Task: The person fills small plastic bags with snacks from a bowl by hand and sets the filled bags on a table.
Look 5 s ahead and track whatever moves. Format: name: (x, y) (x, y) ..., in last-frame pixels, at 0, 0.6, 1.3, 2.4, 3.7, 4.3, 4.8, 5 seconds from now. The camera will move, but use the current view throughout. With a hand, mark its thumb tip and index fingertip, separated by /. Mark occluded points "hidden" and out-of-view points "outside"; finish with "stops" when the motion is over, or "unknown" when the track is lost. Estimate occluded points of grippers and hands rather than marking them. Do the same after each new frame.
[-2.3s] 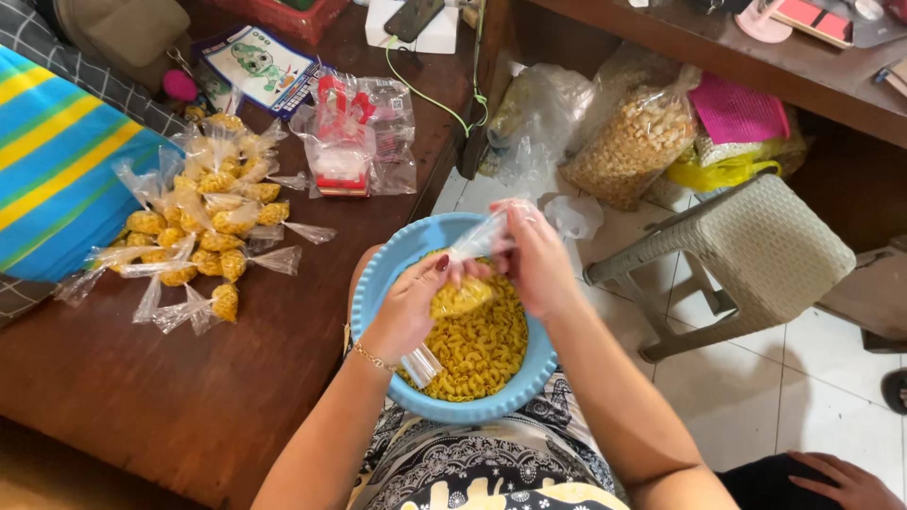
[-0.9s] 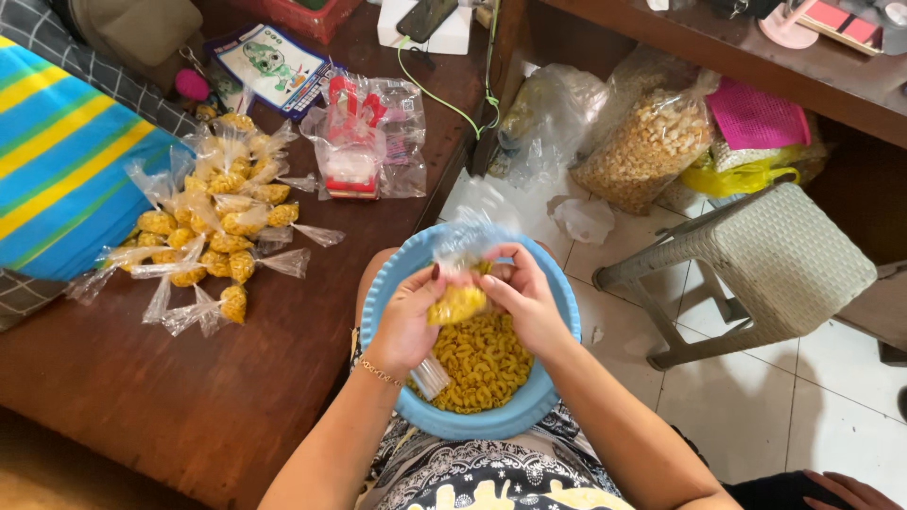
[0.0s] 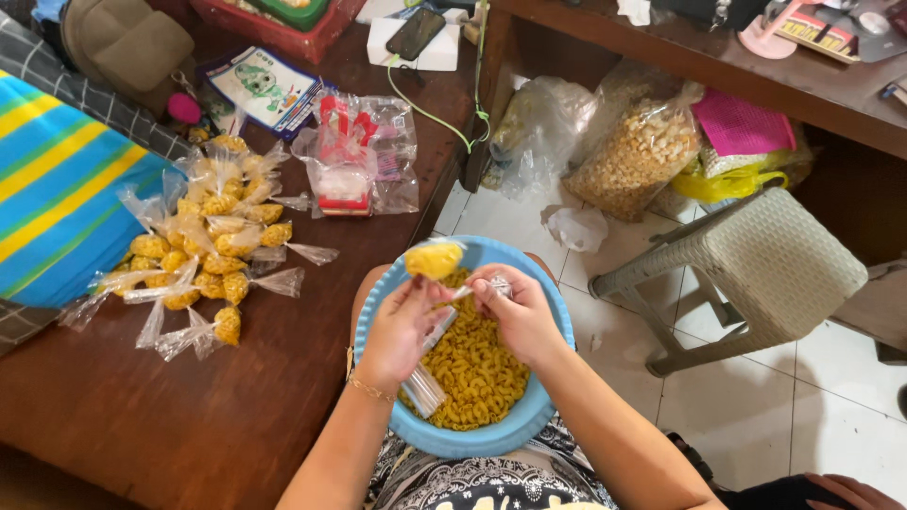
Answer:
small clear bag of yellow snacks: (437, 262) (488, 306) (466, 300) (463, 326) (279, 212) stops
small clear plastic snack bag: hidden hidden hidden hidden (443, 294) (449, 312) (479, 281) (461, 286)
bundle of empty clear plastic bags: (422, 388) (422, 388) (422, 388) (422, 388) (432, 319) (443, 338) (447, 316) (435, 347)
left hand: (416, 275)/(432, 286) (451, 329)/(485, 288) (448, 299)/(449, 285) (472, 318)/(472, 320) (466, 319)/(421, 253) (437, 303)/(428, 304) (479, 365)/(477, 355) (473, 331)/(444, 290)
right hand: (472, 284)/(473, 303) (493, 269)/(491, 264) (474, 298)/(500, 295) (468, 302)/(465, 305) (455, 314)/(455, 279) (463, 312)/(465, 250) (530, 257)/(531, 258) (507, 265)/(506, 266)

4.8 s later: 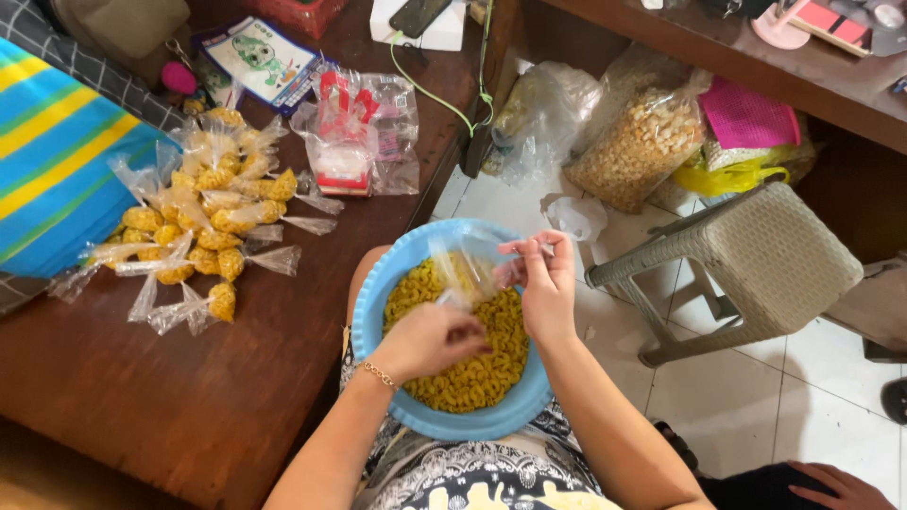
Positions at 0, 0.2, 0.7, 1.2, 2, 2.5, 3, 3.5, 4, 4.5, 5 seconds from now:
small clear plastic snack bag: (485, 264) (466, 268) (489, 266) (507, 267) (480, 284) (490, 292) (494, 270) (487, 242) (458, 274) (475, 274) (475, 290)
bundle of empty clear plastic bags: (456, 295) (449, 326) stops
left hand: (482, 347)/(479, 338) (478, 313)/(449, 271) (455, 302)/(447, 284) (460, 292)/(456, 276) (473, 322)/(467, 273) (473, 339)/(481, 283) (436, 273)/(437, 271) (415, 258)/(415, 260) (436, 289)/(417, 237) (473, 316)/(455, 305) (466, 309)/(460, 310)
right hand: (537, 241)/(538, 242) (513, 248)/(513, 248) (534, 250)/(535, 245) (589, 246)/(588, 243) (501, 277)/(498, 281) (518, 270)/(516, 269) (585, 247)/(584, 248) (531, 244)/(569, 226) (470, 281)/(471, 278) (486, 274)/(504, 271) (472, 289)/(499, 286)

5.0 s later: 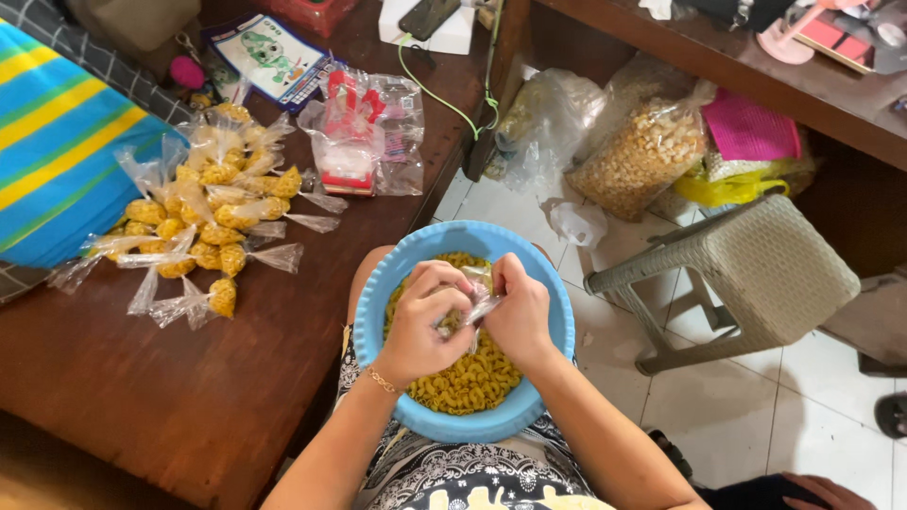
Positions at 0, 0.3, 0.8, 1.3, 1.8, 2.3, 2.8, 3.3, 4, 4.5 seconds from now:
small clear plastic snack bag: (478, 295) (472, 313) (449, 290) (427, 288) (401, 279) (431, 288) (451, 310) (433, 288) (456, 306) (453, 303)
bundle of empty clear plastic bags: (462, 336) (462, 336) (462, 336) (462, 336) (459, 307) (486, 338) stops
left hand: (469, 314)/(463, 314) (472, 296)/(468, 284) (426, 270)/(408, 243) (461, 297)/(438, 263) (438, 269)/(404, 247) (455, 298)/(427, 258) (468, 318)/(462, 264) (458, 307)/(432, 245) (464, 320)/(455, 249) (461, 325)/(450, 250)
right hand: (474, 293)/(501, 291) (458, 312)/(481, 294) (474, 300)/(488, 309) (494, 277)/(472, 274) (453, 325)/(461, 315) (487, 363)/(472, 358) (466, 311)/(451, 302) (489, 306)/(479, 310) (478, 314)/(468, 295) (500, 294)/(463, 295)

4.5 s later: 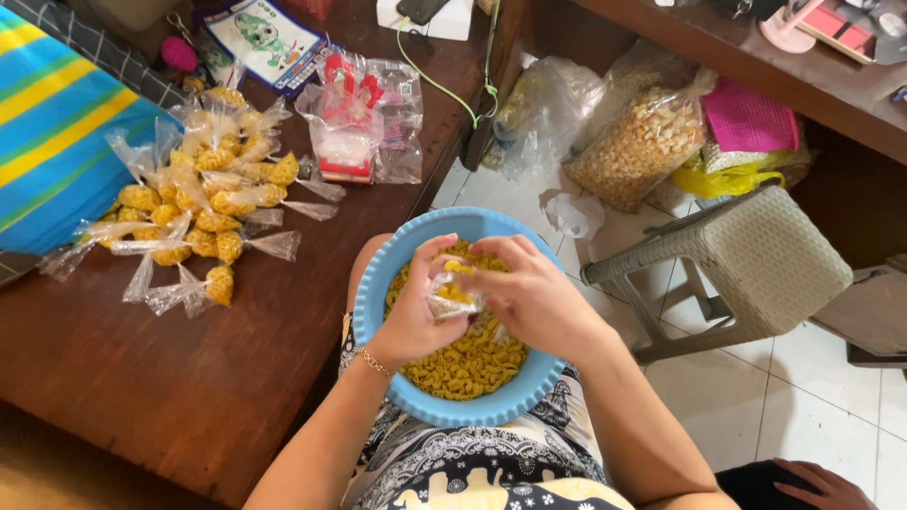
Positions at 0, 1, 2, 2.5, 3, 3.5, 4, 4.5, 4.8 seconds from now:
small clear plastic snack bag: (453, 292) (464, 294) (441, 283) (459, 299) (455, 308) (457, 294) (465, 304) (487, 320) (467, 303)
left hand: (462, 314)/(451, 238) (457, 287)/(462, 275) (453, 280)/(439, 265) (478, 310)/(473, 287) (474, 322)/(481, 292) (466, 307)/(463, 241) (485, 345)/(489, 283) (503, 338)/(499, 354) (457, 288)/(457, 314)
right hand: (501, 282)/(464, 283) (470, 286)/(485, 274) (486, 373)/(456, 372) (475, 293)/(462, 292) (485, 306)/(468, 306) (482, 314)/(475, 299) (468, 301)/(476, 292) (497, 289)/(485, 279) (523, 240)/(523, 202)

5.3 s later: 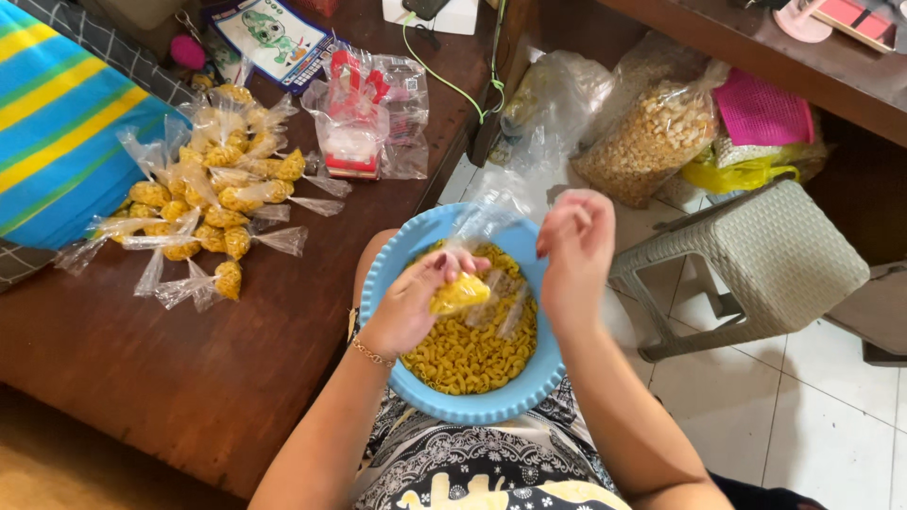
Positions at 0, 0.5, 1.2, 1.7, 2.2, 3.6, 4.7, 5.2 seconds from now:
small clear plastic snack bag: (461, 289) (461, 276) (463, 268) (472, 277) (480, 299) (492, 290) (479, 293) (486, 310)
left hand: (457, 265)/(469, 295) (448, 247)/(450, 263) (450, 242)/(462, 238) (461, 246)/(480, 248) (475, 280)/(483, 270) (465, 289)/(492, 266) (472, 285)/(478, 283) (480, 287)/(486, 288)
right hand: (559, 210)/(565, 204) (450, 302)/(468, 260) (485, 268)/(497, 252) (483, 265)/(467, 286) (496, 274)/(490, 278) (509, 255)/(505, 244) (486, 270)/(476, 269) (490, 272)/(481, 274)

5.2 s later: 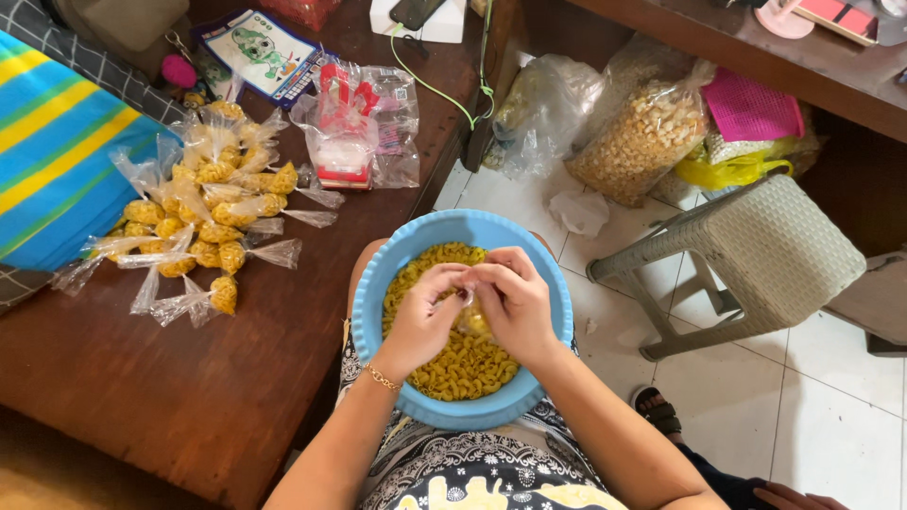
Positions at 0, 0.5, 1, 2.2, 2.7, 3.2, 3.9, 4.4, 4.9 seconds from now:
small clear plastic snack bag: (473, 315) (460, 312) (190, 249) (173, 289) stops
empty clear plastic bag: hidden hidden (453, 317) (465, 267) (471, 272) (459, 292) (439, 277) stops
left hand: (467, 292)/(473, 293) (459, 318)/(465, 323) (221, 232)/(168, 253) (440, 283)/(432, 275) (430, 274)/(423, 271) (475, 310)/(462, 277) (426, 270)/(430, 264) (424, 271)/(421, 272) (435, 302)/(409, 270)
right hand: (475, 276)/(466, 279) (500, 255)/(499, 259) (449, 289)/(446, 279) (505, 260)/(489, 265) (532, 246)/(522, 256) (469, 280)/(480, 300) (458, 278)/(462, 294) (461, 282)/(462, 278) (462, 279)/(464, 276)

